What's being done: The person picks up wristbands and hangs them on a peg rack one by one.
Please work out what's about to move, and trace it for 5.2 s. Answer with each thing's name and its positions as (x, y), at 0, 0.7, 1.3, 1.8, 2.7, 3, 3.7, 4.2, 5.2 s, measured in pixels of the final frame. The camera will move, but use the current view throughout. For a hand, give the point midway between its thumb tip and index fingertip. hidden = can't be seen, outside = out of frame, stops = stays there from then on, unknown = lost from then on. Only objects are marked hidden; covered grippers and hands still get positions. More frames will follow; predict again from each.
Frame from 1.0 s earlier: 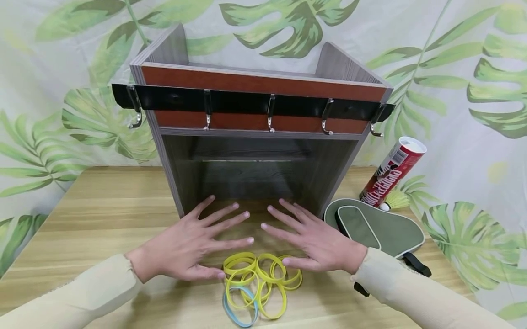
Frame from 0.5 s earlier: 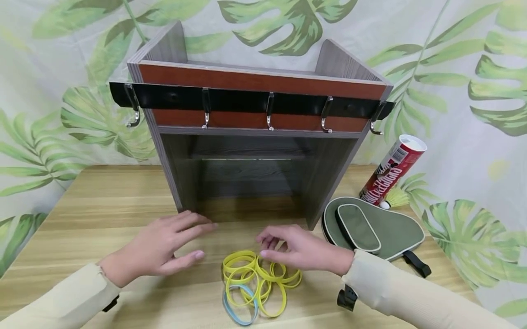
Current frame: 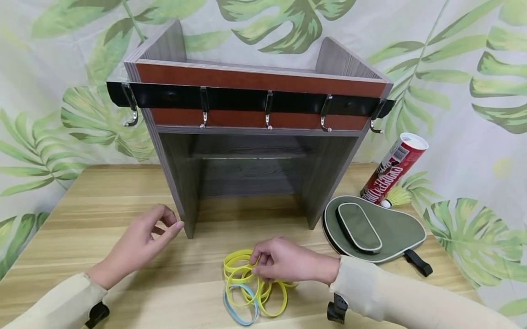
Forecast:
yellow wristband: (243, 287) (240, 286) (239, 293) (216, 258) (142, 161) (136, 140) (145, 142) (140, 141) (140, 141)
left hand: (173, 224) (183, 208) stops
right hand: (244, 269) (241, 270) (239, 274) (224, 241) (170, 167) (164, 154) (164, 160) (179, 184) (239, 244)

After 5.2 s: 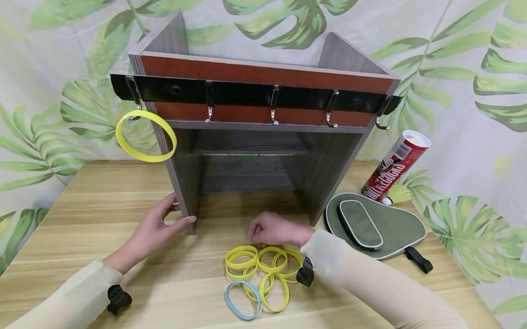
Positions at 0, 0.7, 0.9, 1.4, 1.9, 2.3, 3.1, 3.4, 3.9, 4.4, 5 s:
yellow wristband: (241, 257) (241, 257) (241, 256) (237, 251) (223, 216) (214, 191) (206, 138) (210, 133) (213, 137) stops
right hand: (241, 241) (239, 246) (238, 244) (237, 235) (232, 203) (231, 179) (233, 147) (233, 146) (230, 152) (235, 157) (249, 199)

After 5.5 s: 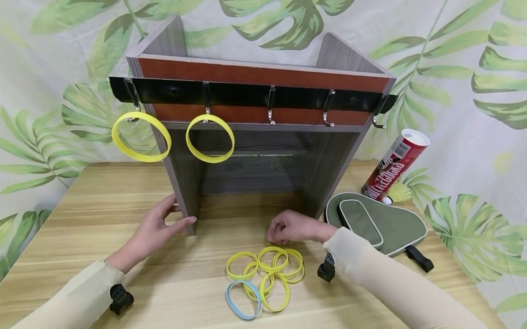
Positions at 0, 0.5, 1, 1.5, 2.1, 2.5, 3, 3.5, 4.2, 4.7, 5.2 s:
yellow wristband: (273, 259) (273, 259) (273, 258) (274, 253) (260, 216) (265, 186) (274, 149) (269, 138) stops
right hand: (261, 238) (264, 248) (265, 245) (267, 237) (261, 205) (271, 177) (282, 150) (281, 143) (275, 153) (252, 201) (254, 260)

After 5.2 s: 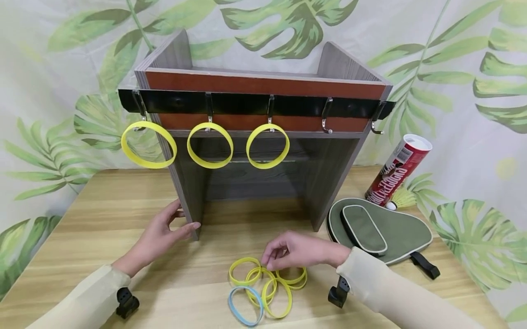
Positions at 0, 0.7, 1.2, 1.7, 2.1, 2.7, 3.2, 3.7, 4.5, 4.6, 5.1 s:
yellow wristband: (277, 298) (277, 299) (277, 297) (276, 291) (281, 258) (294, 200) (315, 165) (321, 141) (317, 147) stops
right hand: (256, 265) (260, 280) (262, 279) (268, 272) (278, 241) (297, 188) (324, 157) (332, 141) (320, 155) (319, 155) (310, 162)

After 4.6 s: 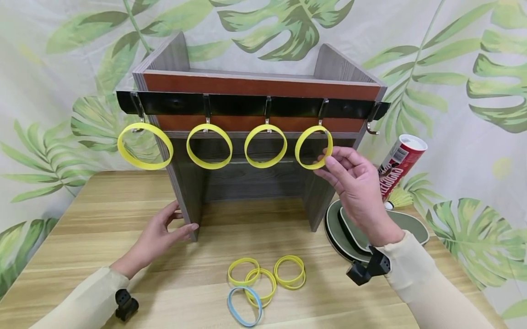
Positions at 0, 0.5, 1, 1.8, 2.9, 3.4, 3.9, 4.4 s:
yellow wristband: (289, 269) (289, 269) (289, 269) (289, 269) (289, 269) (288, 268) (285, 259) (294, 243)
right hand: (316, 156) (307, 163) (282, 198) (284, 251) (286, 255) (282, 253) (282, 246) (293, 229)

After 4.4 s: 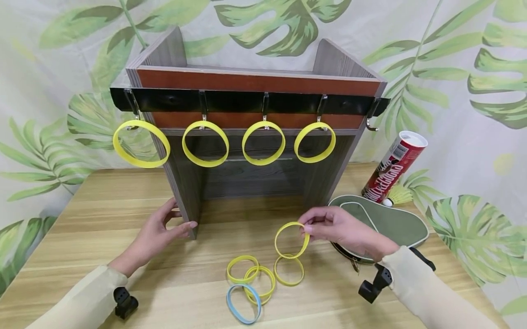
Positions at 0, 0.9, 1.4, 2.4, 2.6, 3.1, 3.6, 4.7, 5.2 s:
yellow wristband: (292, 240) (363, 153) (361, 143) stops
yellow wristband: (289, 270) (289, 270) (289, 270) (289, 270) (289, 270) (289, 270) (289, 270) (288, 270) (279, 253)
right hand: (292, 227) (370, 151) (368, 145) (342, 171) (326, 192) (288, 230) (276, 250) (279, 255) (278, 242)

